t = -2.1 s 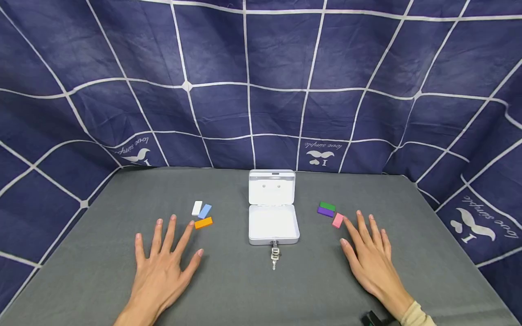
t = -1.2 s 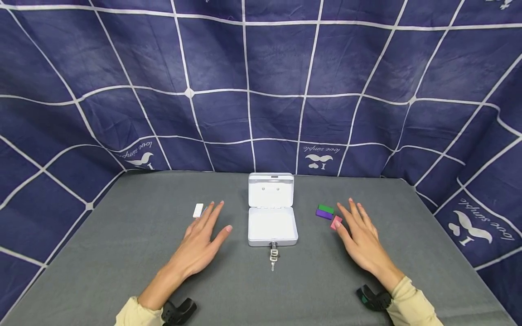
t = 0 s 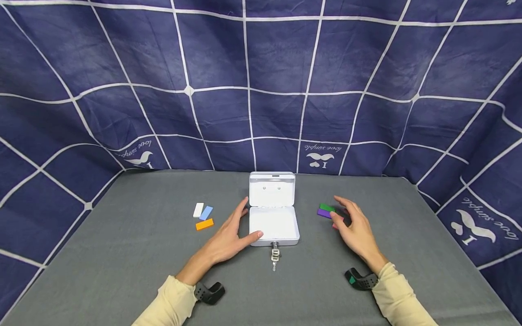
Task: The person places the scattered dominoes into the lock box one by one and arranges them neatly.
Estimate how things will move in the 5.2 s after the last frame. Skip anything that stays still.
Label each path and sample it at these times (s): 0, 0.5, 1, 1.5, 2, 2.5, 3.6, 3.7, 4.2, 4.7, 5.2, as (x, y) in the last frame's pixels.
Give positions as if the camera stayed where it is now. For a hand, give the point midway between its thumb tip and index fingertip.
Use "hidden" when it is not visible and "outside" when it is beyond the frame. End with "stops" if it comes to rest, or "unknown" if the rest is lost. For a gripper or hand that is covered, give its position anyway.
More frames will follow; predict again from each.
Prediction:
pink domino: (337, 221) (337, 221) (338, 220) (338, 221) (338, 220) (335, 218) (314, 211) (311, 211) (296, 212) (283, 215) (275, 220)
right hand: (333, 207) (337, 209) (335, 218) (335, 222) (335, 222) (332, 219) (311, 214) (308, 213) (292, 213) (278, 217) (269, 222)

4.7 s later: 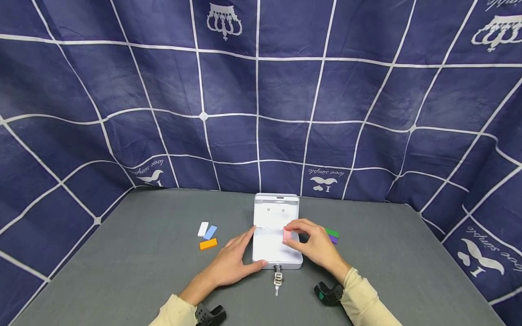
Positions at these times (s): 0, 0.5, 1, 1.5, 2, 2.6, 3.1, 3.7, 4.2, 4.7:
pink domino: (287, 235) (279, 240) (271, 243) (265, 245) (262, 246) (262, 247) (259, 249) stops
right hand: (282, 239) (273, 243) (266, 246) (259, 248) (257, 251) (260, 250) (257, 253) stops

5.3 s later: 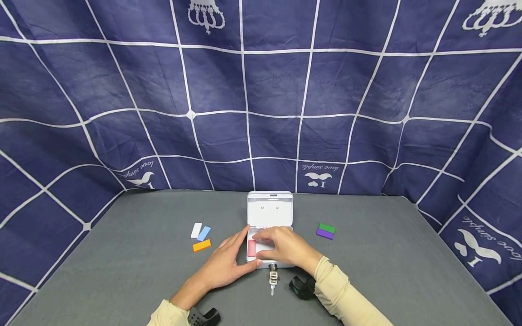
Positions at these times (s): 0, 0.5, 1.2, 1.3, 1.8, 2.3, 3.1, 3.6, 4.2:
right hand: (252, 251) (255, 249) (262, 246) (262, 246) (268, 241) (275, 236) (294, 221) (304, 217) (309, 215)

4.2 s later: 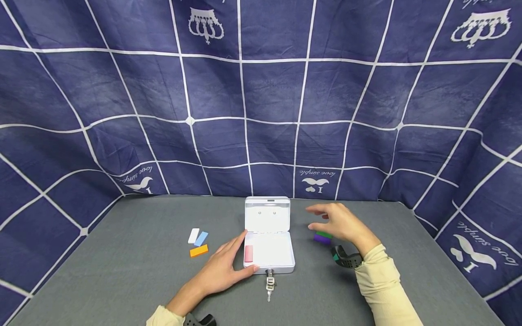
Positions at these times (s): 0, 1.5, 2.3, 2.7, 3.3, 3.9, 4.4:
right hand: (306, 220) (318, 224) (324, 231) (323, 236) (321, 238) stops

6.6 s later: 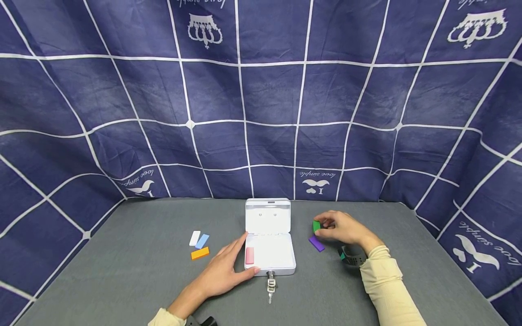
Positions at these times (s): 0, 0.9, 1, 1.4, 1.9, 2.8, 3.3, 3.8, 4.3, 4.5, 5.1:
green domino: (316, 226) (316, 219) (316, 219) (314, 217) (313, 213) (307, 211) (298, 213) (293, 217) (288, 221) (285, 223) (278, 231)
right hand: (314, 230) (313, 223) (313, 222) (311, 219) (309, 217) (303, 215) (294, 218) (290, 221) (283, 225) (280, 226) (274, 235)

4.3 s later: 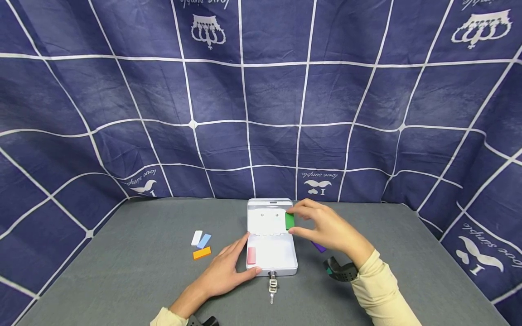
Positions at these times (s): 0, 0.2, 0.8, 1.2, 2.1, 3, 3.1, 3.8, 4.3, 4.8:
green domino: (290, 221) (287, 223) (280, 231) (276, 235) (272, 243) (267, 248) (266, 248) (263, 252) (261, 254) (261, 256)
right hand: (285, 225) (282, 227) (276, 235) (272, 239) (267, 247) (262, 251) (261, 251) (259, 255) (257, 257) (257, 261)

